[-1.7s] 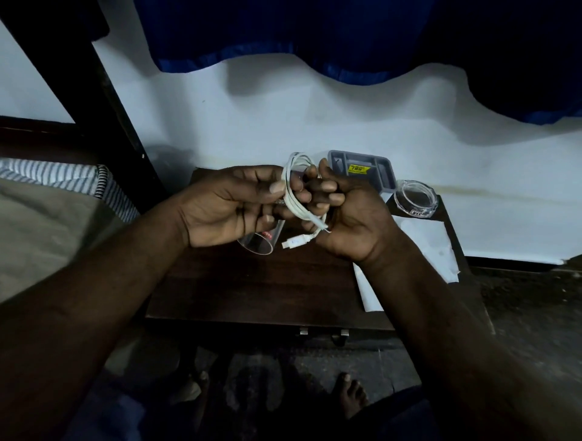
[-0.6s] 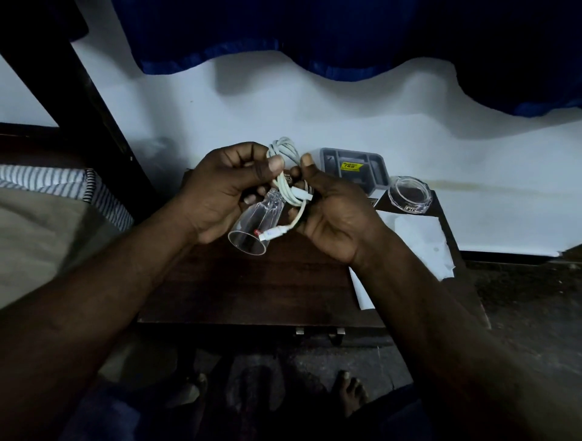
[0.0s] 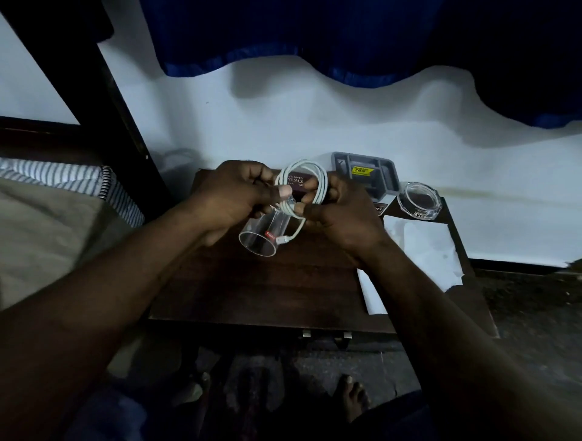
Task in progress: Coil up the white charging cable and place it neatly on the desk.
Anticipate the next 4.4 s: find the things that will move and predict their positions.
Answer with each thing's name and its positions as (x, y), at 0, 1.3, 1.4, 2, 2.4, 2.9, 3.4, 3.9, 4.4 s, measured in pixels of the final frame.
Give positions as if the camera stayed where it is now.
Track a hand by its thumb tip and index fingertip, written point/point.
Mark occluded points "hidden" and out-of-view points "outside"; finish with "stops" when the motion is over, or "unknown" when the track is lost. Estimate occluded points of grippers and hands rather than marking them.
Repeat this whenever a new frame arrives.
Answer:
white charging cable: (301, 188) (289, 187) (289, 183) (295, 165) (283, 162) (285, 153) (279, 158) (282, 172) (287, 161)
left hand: (290, 195)/(285, 191) (280, 198)/(286, 204) (279, 198)/(287, 203) (283, 190)/(299, 180) (278, 174)/(275, 174) (275, 169)/(278, 168) (268, 171)/(274, 166) (280, 192)/(274, 185) (276, 180)/(291, 177)
right hand: (297, 211)/(304, 191) (298, 206)/(303, 184) (299, 204)/(303, 182) (308, 195)/(307, 179) (293, 200)/(298, 170) (298, 185)/(309, 147) (317, 180)/(312, 171) (287, 190)/(291, 187) (300, 177)/(300, 173)

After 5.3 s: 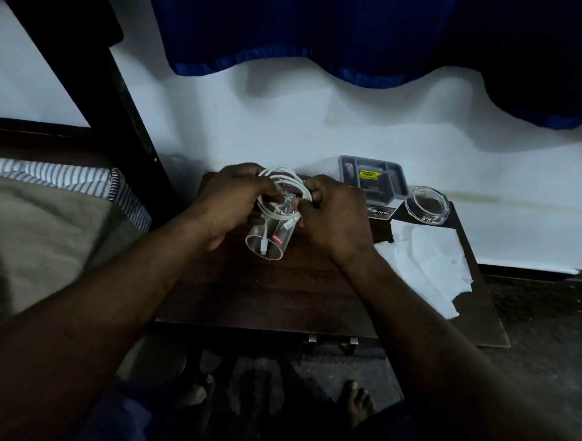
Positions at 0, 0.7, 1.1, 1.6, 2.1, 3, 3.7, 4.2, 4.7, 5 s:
white charging cable: (284, 193) (216, 166) (223, 191) (223, 197) (221, 187) (225, 186) (233, 189) (233, 191) (237, 196) (238, 196)
left hand: (278, 188)/(280, 189) (190, 168)/(208, 164) (212, 197)/(216, 185) (211, 187)/(222, 175) (204, 168)/(217, 154) (224, 164)/(227, 171) (220, 173)/(229, 172) (219, 179)/(219, 176) (238, 195)/(223, 167) (233, 217)/(231, 191)
right hand: (301, 199)/(298, 188) (250, 169)/(240, 157) (248, 196)/(232, 189) (244, 185)/(239, 175) (234, 185)/(231, 173) (233, 176)/(241, 157) (247, 187)/(242, 164) (244, 180)/(239, 169) (270, 166)/(265, 163) (261, 186)/(266, 183)

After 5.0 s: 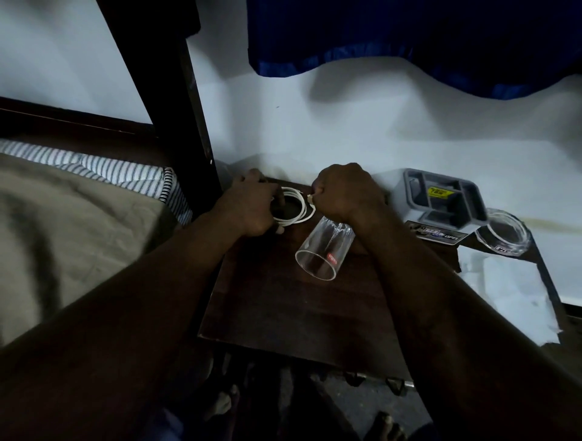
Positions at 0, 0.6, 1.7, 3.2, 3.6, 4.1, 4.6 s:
white charging cable: (292, 206) (288, 198) (290, 195) (302, 194) (286, 196) stops
clear drinking glass: (326, 247) (326, 247) (326, 247) (326, 247) (351, 239) (351, 239) (364, 252)
left hand: (283, 228)/(282, 199) (288, 223)/(278, 183) (288, 218)/(276, 182) (308, 207)/(300, 190) (367, 264)/(325, 216) (365, 264)/(331, 233) (357, 273)/(347, 238)
right hand: (317, 197)/(321, 193) (305, 197)/(305, 188) (302, 185)/(304, 173) (375, 236)/(383, 233) (376, 275)/(385, 267) (383, 280)/(389, 270) (378, 284)/(389, 277)

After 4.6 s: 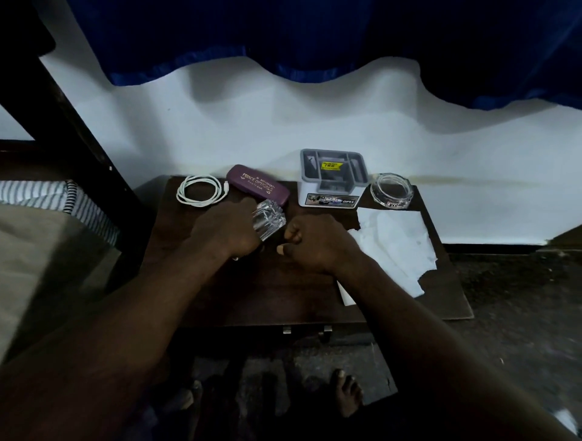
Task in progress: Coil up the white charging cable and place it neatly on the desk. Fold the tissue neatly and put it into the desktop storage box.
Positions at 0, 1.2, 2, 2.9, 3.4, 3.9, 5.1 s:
clear drinking glass: (264, 225) (250, 225) stops
white paper tissue: (348, 293) (348, 293) (360, 270) (337, 261) (340, 262) (337, 262) (316, 275)
white paper tissue: (391, 264) (391, 264) (391, 264) (391, 264) (392, 273) (387, 250) (351, 259)
left hand: (262, 244)/(253, 217) (348, 270)/(328, 235) (343, 255)/(349, 241) (333, 244)/(329, 237) (322, 244)/(322, 238) (320, 240)/(324, 237) (328, 228)/(333, 231)
right hand: (278, 249)/(289, 241) (397, 250)/(401, 252) (364, 257)/(371, 246) (386, 216)/(390, 223) (374, 260)/(386, 253) (390, 237)/(398, 232) (364, 240)/(375, 241)

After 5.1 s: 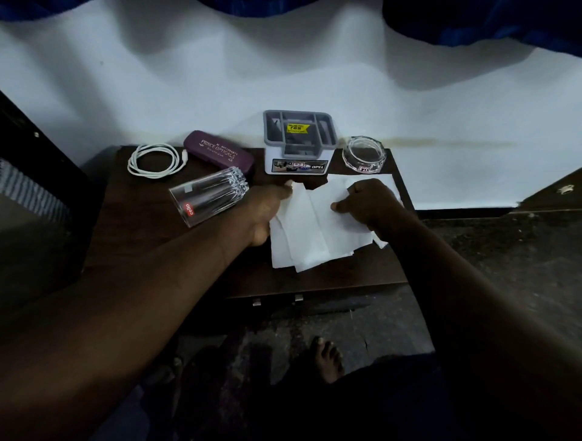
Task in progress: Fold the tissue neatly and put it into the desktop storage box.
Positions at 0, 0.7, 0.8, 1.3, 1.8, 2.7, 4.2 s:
white paper tissue: (281, 244) (283, 243) (285, 243) (283, 238) (298, 237) (306, 233) (295, 218)
white paper tissue: (318, 225) (311, 225) (314, 227) (318, 222) (307, 212) (313, 224) (308, 211)
left hand: (294, 195)/(299, 197) (315, 203)/(313, 186) (313, 200)/(311, 186) (298, 191)/(303, 194) (274, 162)/(294, 180) (296, 220)/(295, 213) (291, 202)/(286, 199)
right hand: (333, 206)/(344, 206) (308, 178)/(313, 200) (307, 198)/(317, 207) (317, 215)/(321, 210) (320, 215)/(317, 207) (314, 225)/(321, 221) (361, 217)/(368, 214)

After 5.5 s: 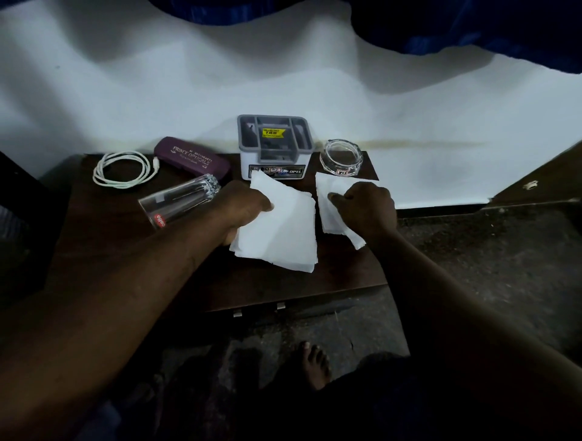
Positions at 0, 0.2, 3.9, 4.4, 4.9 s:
white paper tissue: (276, 227) (278, 227) hidden hidden (261, 257)
white paper tissue: (280, 221) (282, 222) hidden hidden (261, 254)

